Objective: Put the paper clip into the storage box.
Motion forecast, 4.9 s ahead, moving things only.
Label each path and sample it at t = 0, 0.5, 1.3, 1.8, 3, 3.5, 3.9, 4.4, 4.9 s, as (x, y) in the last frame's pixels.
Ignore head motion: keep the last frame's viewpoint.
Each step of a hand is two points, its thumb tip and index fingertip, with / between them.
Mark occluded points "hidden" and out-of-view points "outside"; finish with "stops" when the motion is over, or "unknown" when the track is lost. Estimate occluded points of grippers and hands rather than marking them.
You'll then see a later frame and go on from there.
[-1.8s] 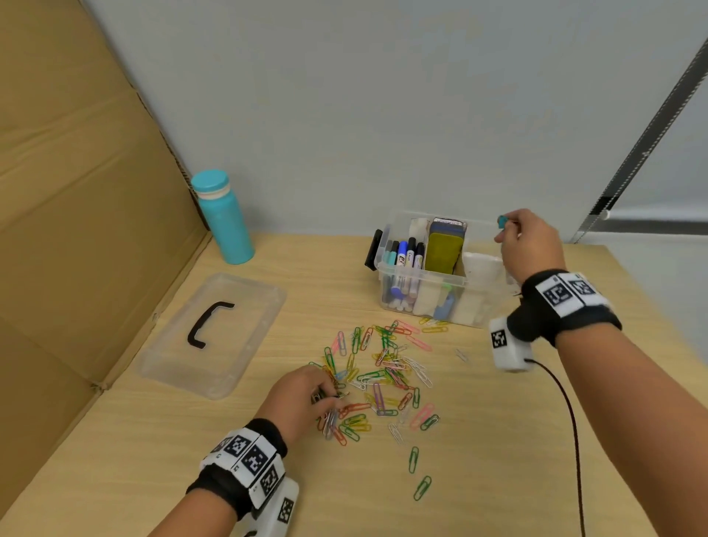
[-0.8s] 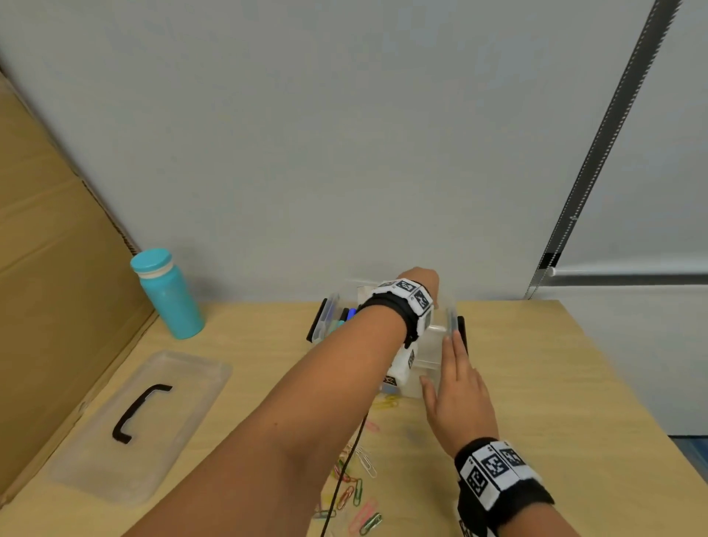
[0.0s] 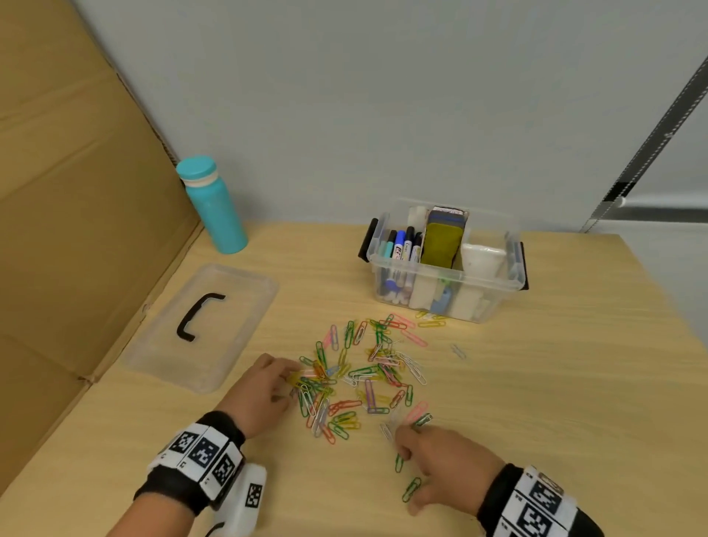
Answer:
bunch of colored paper clips: (360, 376) (360, 376) (370, 380) (369, 382) (370, 374) (366, 379) (367, 383) (373, 379) (402, 365)
clear plastic storage box: (445, 266) (445, 266) (445, 266) (445, 263) (428, 278) stops
left hand: (291, 394)/(304, 368) (299, 405)/(302, 362) (336, 364)/(348, 346) (388, 278)/(389, 240) (380, 367)/(378, 322) (364, 357)/(372, 349) (356, 348)/(362, 341) (357, 346)/(362, 338) (382, 340)/(393, 330)
right hand: (407, 506)/(404, 458) (424, 367)/(438, 341) (408, 356)/(414, 329) (398, 354)/(397, 323) (377, 415)/(393, 357) (396, 380)/(384, 356) (408, 364)/(406, 366) (472, 258)/(481, 263) (489, 268)/(475, 270)

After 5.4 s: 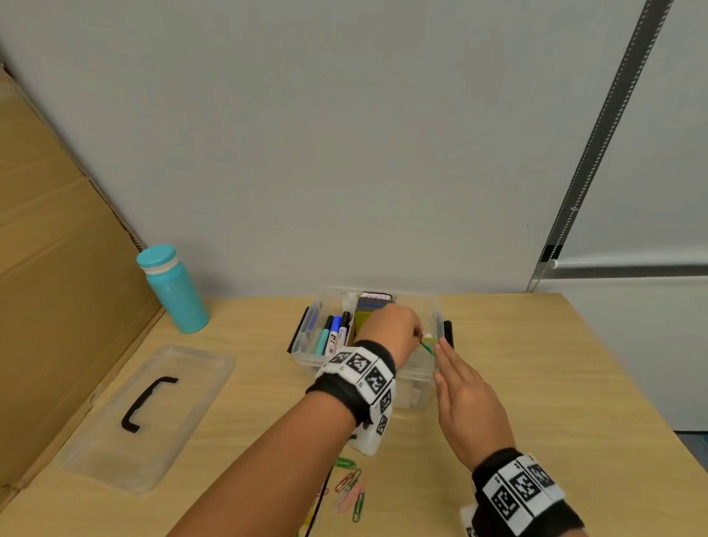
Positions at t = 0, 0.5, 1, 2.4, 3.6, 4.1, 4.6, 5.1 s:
bunch of colored paper clips: (347, 485) (347, 485) (283, 485) (293, 460) (322, 469) (322, 469) (322, 469) (275, 480)
left hand: (415, 332)/(418, 334) (397, 334)/(404, 330) (291, 532)/(277, 464) (297, 436)/(303, 430) (411, 326)/(414, 316) (422, 343)/(411, 341) (308, 395)/(311, 393) (282, 512)/(292, 439)
right hand: (437, 376)/(432, 346) (438, 375)/(434, 346) outside/(332, 436) (400, 360)/(392, 348) (433, 368)/(435, 342) (435, 370)/(434, 348) (416, 380)/(423, 350) (294, 505)/(296, 450)

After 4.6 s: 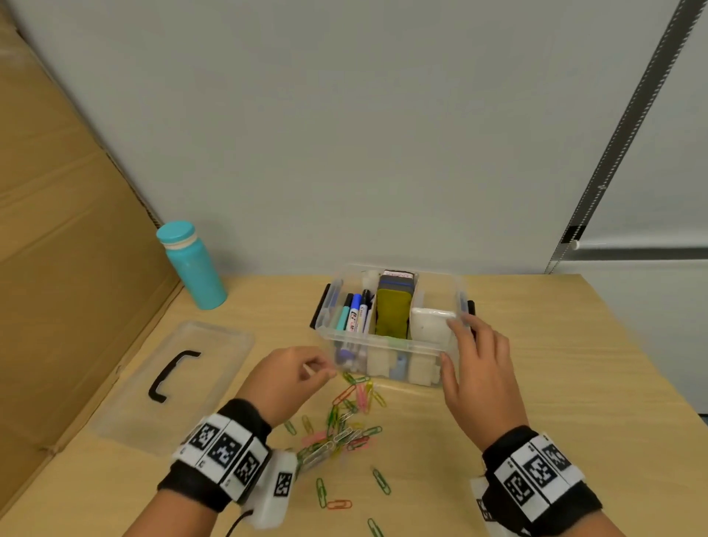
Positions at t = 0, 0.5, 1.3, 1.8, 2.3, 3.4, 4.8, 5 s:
bunch of colored paper clips: (343, 426) (307, 449) (320, 435) (325, 425) stops
left hand: (335, 369)/(337, 367) (308, 480)/(315, 412) (304, 437)/(310, 437) (319, 395)/(321, 392) (409, 305)/(413, 307) (289, 463)/(278, 445) (261, 424)/(263, 428) (269, 435)/(258, 442)
right hand: (442, 356)/(448, 327) (320, 474)/(319, 423) (346, 424)/(341, 424) (407, 348)/(402, 341) (441, 324)/(432, 329) (368, 473)/(383, 446) (374, 509)/(370, 502) (376, 508)/(368, 500)

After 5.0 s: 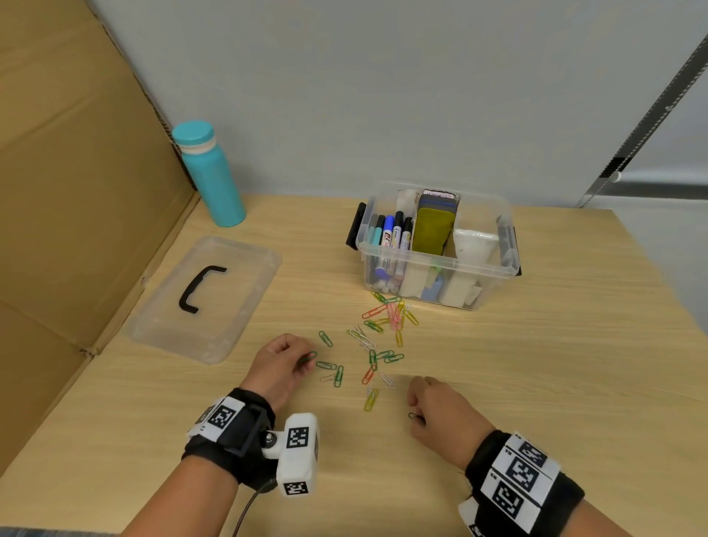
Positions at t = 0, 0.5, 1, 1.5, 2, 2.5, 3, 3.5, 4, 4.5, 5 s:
left hand: (310, 344)/(303, 348) (297, 338)/(306, 336) (332, 377)/(329, 353) (333, 365)/(328, 359) (318, 343)/(326, 346) (330, 351)/(325, 360) (336, 369)/(332, 369) (340, 362)/(334, 365) (311, 317)/(322, 306) (328, 335)/(331, 326) (327, 335)/(325, 338)
right hand: (415, 407)/(407, 401) (414, 385)/(416, 398) (387, 370)/(391, 367) (407, 353)/(403, 368) (374, 402)/(363, 388) (375, 383)/(365, 372) (392, 338)/(395, 357) (375, 349)/(369, 347) (378, 333)/(376, 353) (371, 364)/(364, 360) (378, 337)/(381, 348)

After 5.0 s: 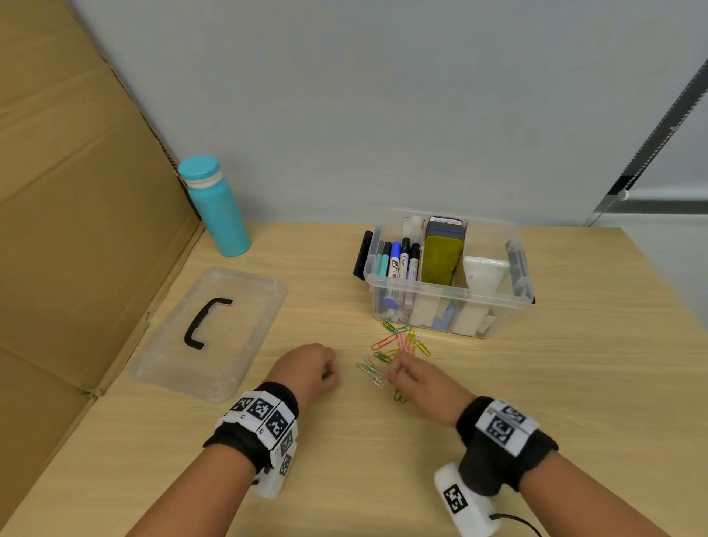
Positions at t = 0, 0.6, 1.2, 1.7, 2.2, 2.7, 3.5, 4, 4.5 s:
left hand: (336, 370)/(334, 372) (353, 345)/(352, 357) (377, 379)/(366, 367) (367, 363)/(364, 356) (357, 350)/(357, 358) (351, 350)/(351, 359) (500, 273)/(490, 272) (477, 250)/(490, 249) (392, 349)/(403, 317)
right hand: (390, 371)/(393, 383) (422, 381)/(402, 372) (413, 393)/(413, 377) (437, 389)/(426, 377) (497, 264)/(499, 267) (473, 276)/(484, 292) (523, 295)/(515, 266) (529, 295)/(515, 268) (411, 359)/(403, 326)

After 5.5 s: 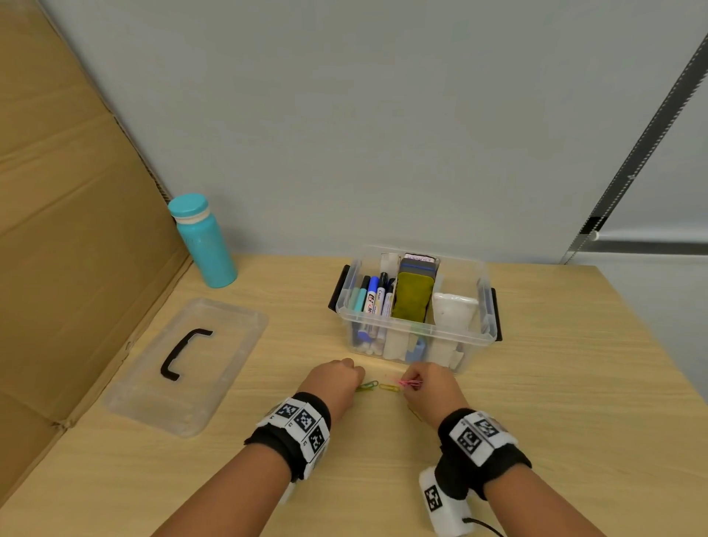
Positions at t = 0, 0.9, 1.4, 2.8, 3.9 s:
left hand: (346, 383)/(355, 375) (337, 388)/(323, 393) (338, 409)/(335, 407) (352, 407)/(348, 405) (374, 372)/(384, 376)
right hand: (404, 381)/(400, 385) (400, 396)/(425, 415) (402, 431)/(403, 426) (412, 409)/(418, 414) (421, 404)/(415, 395)

